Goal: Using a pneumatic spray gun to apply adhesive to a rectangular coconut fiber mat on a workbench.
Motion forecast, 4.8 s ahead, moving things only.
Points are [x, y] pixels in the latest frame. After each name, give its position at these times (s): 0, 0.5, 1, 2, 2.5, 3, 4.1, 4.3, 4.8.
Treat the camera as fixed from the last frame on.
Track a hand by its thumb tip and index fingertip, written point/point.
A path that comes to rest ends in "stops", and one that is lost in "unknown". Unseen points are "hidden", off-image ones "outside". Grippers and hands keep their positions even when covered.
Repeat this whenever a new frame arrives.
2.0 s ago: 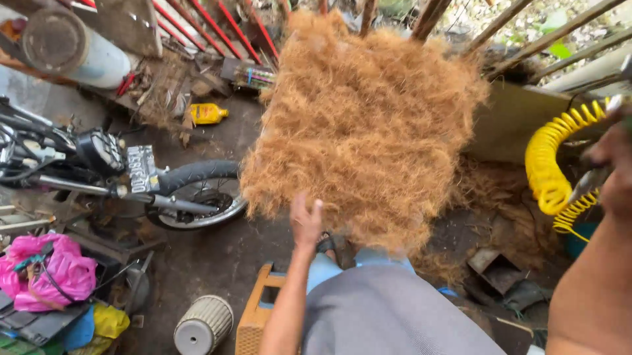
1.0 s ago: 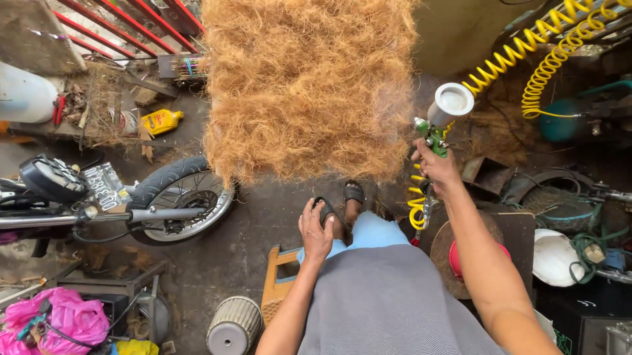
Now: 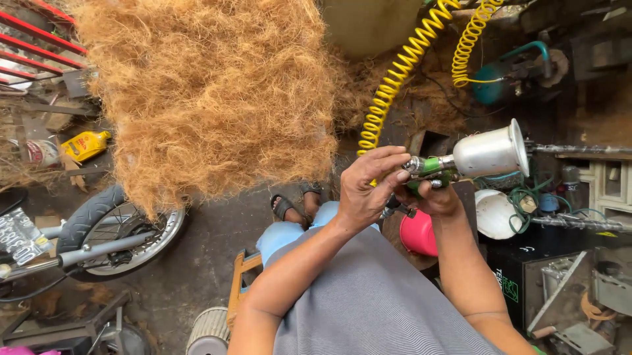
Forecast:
green spray gun with metal cup: [449, 165] [446, 163] [419, 170] [389, 160] [392, 158] [389, 156] [381, 150] [379, 149] [375, 148]
left hand: [409, 173]/[405, 158] [406, 172]/[402, 168] [385, 165]/[370, 146] [410, 174]/[404, 150] [416, 172]/[409, 147] [409, 170]/[397, 153] [397, 164]/[391, 128] [396, 164]/[388, 132] [389, 164]/[374, 141]
right hand: [421, 187]/[403, 175] [421, 186]/[400, 182] [433, 156]/[408, 156] [378, 176]/[383, 169] [376, 174]/[381, 166] [371, 178]/[378, 152] [378, 161]/[380, 151] [377, 161]/[378, 152] [375, 159]/[374, 143]

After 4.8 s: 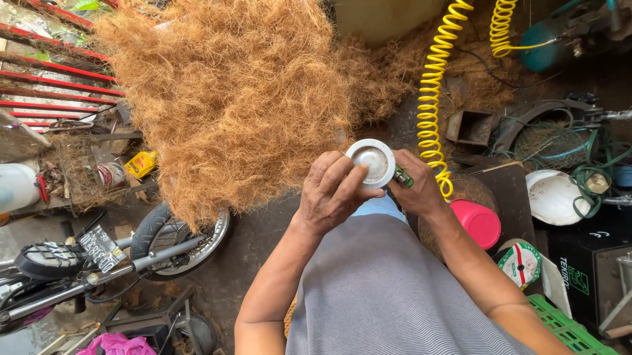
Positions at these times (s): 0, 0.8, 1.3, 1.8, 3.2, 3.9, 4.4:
green spray gun with metal cup: [375, 167] [375, 174] [372, 176] [370, 173] [369, 200] [326, 217] [325, 230]
left hand: [383, 191]/[366, 168] [383, 198]/[364, 179] [379, 201]/[365, 180] [374, 200]/[361, 179] [393, 213]/[369, 172] [338, 222]/[338, 190] [347, 246]/[344, 208]
right hand: [383, 171]/[380, 156] [383, 176]/[376, 162] [380, 175]/[374, 160] [383, 173]/[381, 155] [369, 193]/[364, 178] [319, 248]/[326, 217] [309, 255]/[322, 234]

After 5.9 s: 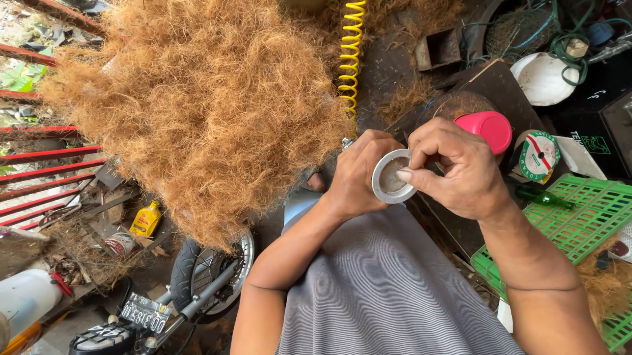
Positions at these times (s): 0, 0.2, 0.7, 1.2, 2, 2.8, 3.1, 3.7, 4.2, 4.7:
green spray gun with metal cup: [393, 177] [395, 177] [399, 174] [407, 174] [433, 183] [582, 251] [606, 253] outside outside outside
left hand: [410, 177]/[404, 150] [412, 177]/[405, 152] [417, 175]/[410, 149] [420, 174]/[419, 151] [438, 185]/[439, 166] [588, 272]/[590, 246] [611, 273]/[608, 251] outside outside outside
right hand: [403, 164]/[414, 168] [404, 166]/[416, 169] [412, 161]/[419, 165] [411, 164]/[428, 168] [446, 177]/[459, 172] outside [615, 240]/[627, 234] [612, 250]/[615, 255] outside outside

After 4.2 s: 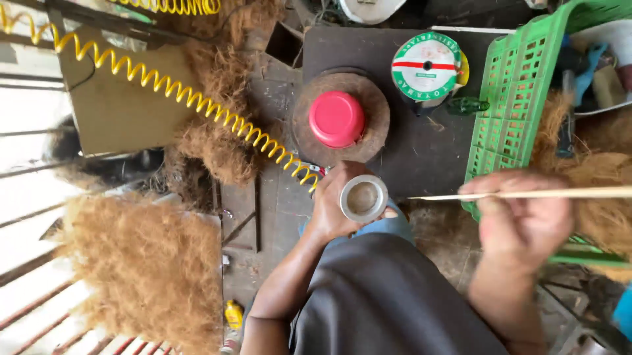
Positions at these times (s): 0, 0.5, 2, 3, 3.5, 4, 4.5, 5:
green spray gun with metal cup: [362, 199] [275, 288] [268, 307] [269, 305] [273, 299] [271, 301] stops
thin bamboo skewer: [528, 194] [354, 326] [335, 312] [344, 316] outside [327, 353] [347, 287] [402, 249]
left hand: [395, 213]/[374, 182] [307, 310]/[285, 271] [295, 336]/[275, 291] [296, 334]/[278, 290] [295, 328]/[284, 277] [296, 327]/[280, 280] [294, 327]/[281, 281] [298, 321]/[281, 277]
right hand: [492, 189]/[521, 186] [311, 315]/[332, 312] [285, 324]/[314, 301] [300, 337]/[329, 298] [271, 344]/[287, 337] [279, 326]/[295, 324] [307, 296]/[312, 282] [371, 260]/[368, 246]

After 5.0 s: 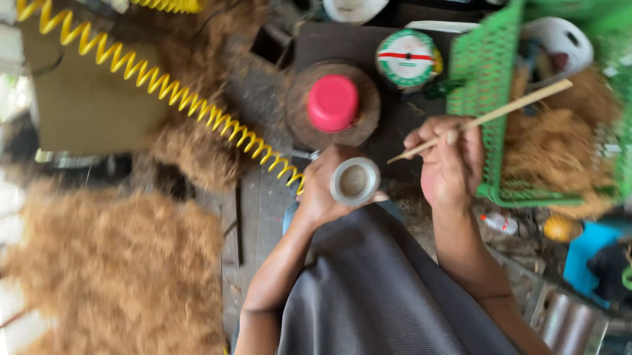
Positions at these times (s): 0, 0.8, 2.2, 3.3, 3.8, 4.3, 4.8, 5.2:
green spray gun with metal cup: [354, 181] [314, 145] [99, 286] [52, 266] [78, 254] [68, 262] [87, 254] [101, 242]
left hand: [386, 197]/[366, 161] [341, 135]/[298, 121] [105, 318]/[91, 327] outside/[41, 338] [79, 336]/[84, 321] [69, 352]/[68, 349] [65, 346]/[82, 341] outside/[81, 334]
right hand: [453, 133]/[443, 130] [386, 145]/[376, 114] [153, 288]/[168, 291] [160, 242]/[149, 256] [167, 240]/[156, 253] [172, 238]/[150, 253] [185, 234]/[165, 241] [200, 217]/[181, 221]

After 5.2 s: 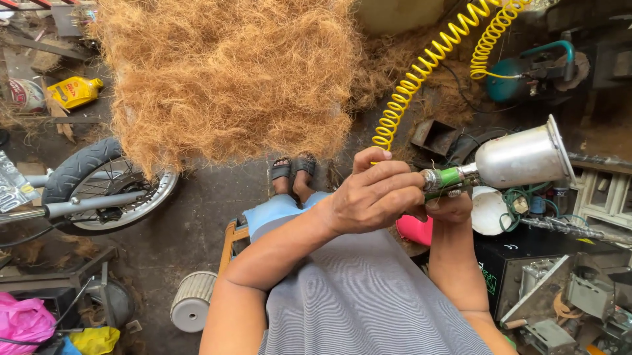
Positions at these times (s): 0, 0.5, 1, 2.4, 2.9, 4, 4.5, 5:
green spray gun with metal cup: [469, 173] [476, 168] [459, 163] [461, 160] [381, 146] outside outside [372, 62]
left hand: [413, 201]/[420, 198] [413, 184]/[417, 171] [413, 160]/[410, 161] [409, 163]/[414, 158] [278, 189]/[272, 190] [244, 229]/[248, 234] [249, 234]/[252, 237] [242, 224]/[245, 228]
right hand: [429, 210]/[416, 186] [434, 207]/[412, 186] [427, 203]/[406, 177] [419, 191]/[402, 169] [367, 157]/[364, 162] outside/[350, 0] outside [359, 78]/[360, 94]

